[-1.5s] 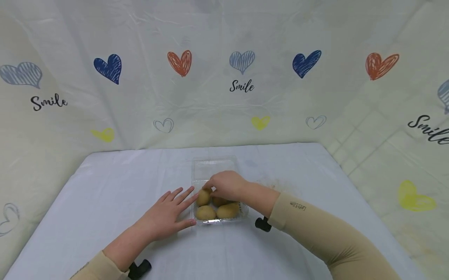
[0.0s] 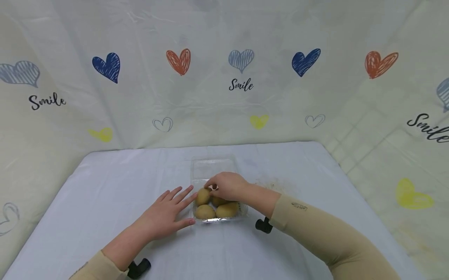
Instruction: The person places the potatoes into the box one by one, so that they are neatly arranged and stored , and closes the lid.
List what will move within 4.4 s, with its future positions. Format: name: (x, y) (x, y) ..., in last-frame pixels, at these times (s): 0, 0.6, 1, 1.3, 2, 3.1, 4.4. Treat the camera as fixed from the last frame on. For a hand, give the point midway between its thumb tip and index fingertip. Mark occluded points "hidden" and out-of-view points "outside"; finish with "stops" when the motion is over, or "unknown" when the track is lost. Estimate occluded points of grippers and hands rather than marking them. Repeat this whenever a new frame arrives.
right hand: (213, 192) (223, 184) (239, 181) (246, 181) (248, 180) (245, 175) (253, 187)

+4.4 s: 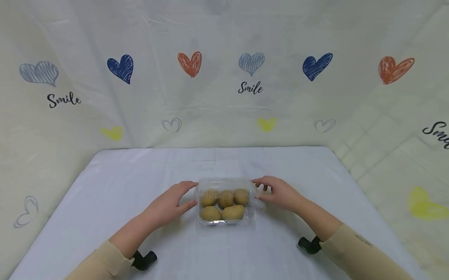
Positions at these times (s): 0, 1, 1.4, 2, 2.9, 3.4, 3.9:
left hand: (203, 194) (202, 211) (205, 210) (207, 209) (206, 204) stops
right hand: (260, 190) (263, 208) (263, 207) (259, 206) (257, 201) stops

